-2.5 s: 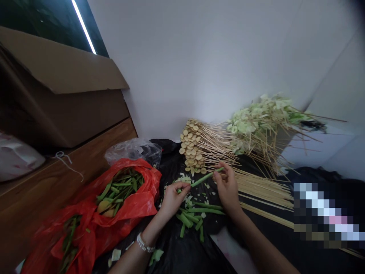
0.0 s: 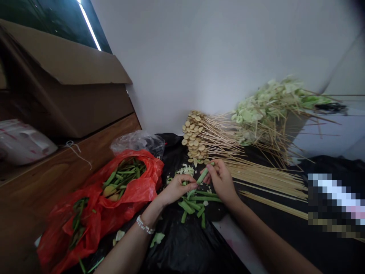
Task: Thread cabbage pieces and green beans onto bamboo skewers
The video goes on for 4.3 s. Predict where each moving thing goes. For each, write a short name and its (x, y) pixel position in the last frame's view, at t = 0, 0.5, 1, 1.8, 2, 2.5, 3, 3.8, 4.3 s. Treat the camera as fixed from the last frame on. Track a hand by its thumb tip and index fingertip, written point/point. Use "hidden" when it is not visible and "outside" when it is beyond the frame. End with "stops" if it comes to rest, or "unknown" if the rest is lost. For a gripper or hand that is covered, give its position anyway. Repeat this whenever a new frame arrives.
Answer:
green bean: (198, 180) (201, 171) (194, 181) (192, 177) (191, 177) (187, 174) (188, 175) (182, 173) (179, 172)
bamboo skewer: hidden hidden hidden hidden hidden hidden hidden (256, 181) (226, 184)
left hand: (200, 186)/(198, 189) (189, 170)/(189, 175) (190, 172)/(193, 177) (198, 180)/(197, 184) (192, 172)/(192, 177) (194, 176)/(195, 178) (195, 175)/(195, 179) (189, 170)/(189, 172) (185, 168)/(185, 171)
right hand: (208, 164)/(209, 165) (213, 160)/(215, 162) (201, 169)/(202, 172) (200, 177)/(197, 181) (201, 173)/(198, 176) (199, 171)/(194, 174) (234, 168)/(232, 170) (225, 170)/(222, 172) (205, 175)/(200, 175)

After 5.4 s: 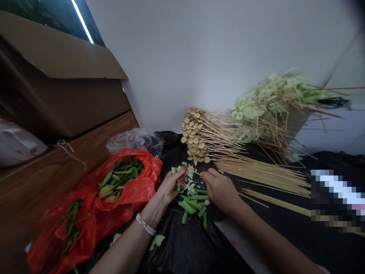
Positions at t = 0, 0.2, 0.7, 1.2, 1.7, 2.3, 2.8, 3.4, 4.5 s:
green bean: (178, 170) (178, 171) (183, 174) (178, 177) (177, 180) (177, 181) (177, 180) (178, 181) (182, 179)
bamboo skewer: (227, 188) (226, 189) (219, 191) (226, 186) (222, 186) (222, 187) (222, 187) (222, 187) (215, 186)
left hand: (186, 169)/(185, 172) (187, 169)/(186, 172) (195, 175)/(191, 180) (180, 168)/(186, 167) (181, 168)/(181, 164) (182, 167)/(183, 163) (182, 167)/(181, 164) (183, 168)/(182, 164) (190, 172)/(188, 173)

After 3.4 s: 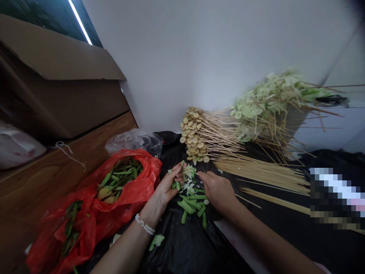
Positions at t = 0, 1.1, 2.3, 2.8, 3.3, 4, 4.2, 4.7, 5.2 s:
green bean: (177, 181) (181, 179) (183, 177) (177, 177) (177, 177) (177, 177) (178, 177) (181, 178) (189, 174)
bamboo skewer: (221, 186) (214, 185) stops
left hand: (182, 168)/(181, 164) (189, 172)/(187, 173) (193, 174)/(191, 178) (177, 171)/(180, 163) (178, 166)/(179, 163) (179, 166)/(181, 163) (181, 166)/(182, 164) (185, 168)/(186, 166) (188, 168)/(190, 168)
right hand: (205, 180)/(198, 176) (201, 178)/(198, 181) (201, 179)/(197, 181) (201, 176)/(197, 178) (200, 178)/(197, 180) stops

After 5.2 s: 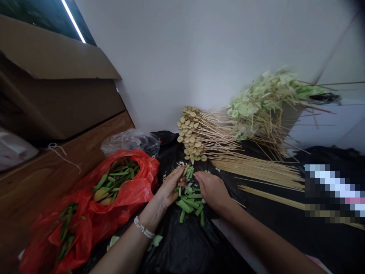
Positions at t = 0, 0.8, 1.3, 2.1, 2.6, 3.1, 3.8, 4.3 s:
green bean: (186, 174) (176, 189) (186, 178) (174, 175) (174, 175) (184, 173) (187, 173) (188, 172)
bamboo skewer: (212, 186) (195, 192) (203, 185) (212, 184) (213, 185) stops
left hand: (185, 168)/(188, 167) (174, 164)/(190, 164) (189, 176)/(190, 173) (174, 165)/(175, 162) (175, 166)/(176, 162) (177, 167)/(177, 164) (182, 168)/(176, 170) (186, 171)/(186, 170)
right hand: (198, 177)/(195, 181) (187, 193)/(181, 188) (196, 177)/(191, 176) (199, 177)/(194, 177) (200, 177)/(196, 179) stops

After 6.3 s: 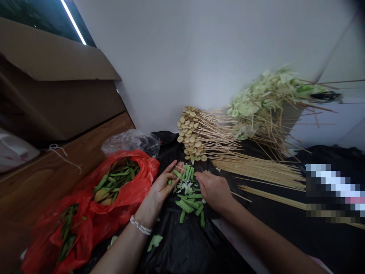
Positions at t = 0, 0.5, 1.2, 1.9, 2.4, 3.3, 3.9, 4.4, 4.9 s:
left hand: (177, 179)/(177, 160) (176, 170)/(176, 162) (176, 168)/(177, 161) (175, 167)/(176, 163) (176, 168)/(177, 165) (181, 170)/(181, 168) (179, 167)/(180, 166) (174, 177)/(175, 160) (183, 178)/(184, 171)

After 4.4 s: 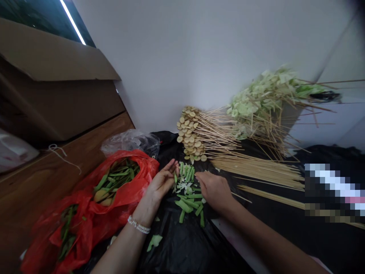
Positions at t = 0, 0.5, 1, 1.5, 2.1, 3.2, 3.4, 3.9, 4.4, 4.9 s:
green bean: (187, 171) (191, 169) (191, 168) (188, 170) (188, 171) (189, 170) (189, 171) (190, 171) (191, 170) (201, 156)
bamboo skewer: (214, 184) (218, 183) (218, 182) (216, 184) (217, 185) (216, 188) (218, 186) (217, 186) (218, 186) (225, 176)
left hand: (174, 177)/(174, 160) (183, 179)/(184, 171) (185, 179)/(185, 175) (179, 167)/(177, 164) (180, 167)/(178, 164) (182, 169)/(179, 168) (183, 169)/(179, 168) (183, 170)/(181, 169) (183, 171)/(182, 167) (197, 184)/(197, 184)
right hand: (199, 178)/(196, 180) (202, 174)/(199, 174) (202, 174)/(199, 174) (200, 176)/(197, 178) (200, 176)/(198, 178) (201, 178)/(199, 184) (202, 178)/(200, 182) (202, 179)/(198, 182) (202, 177)/(198, 181) (211, 164)/(207, 166)

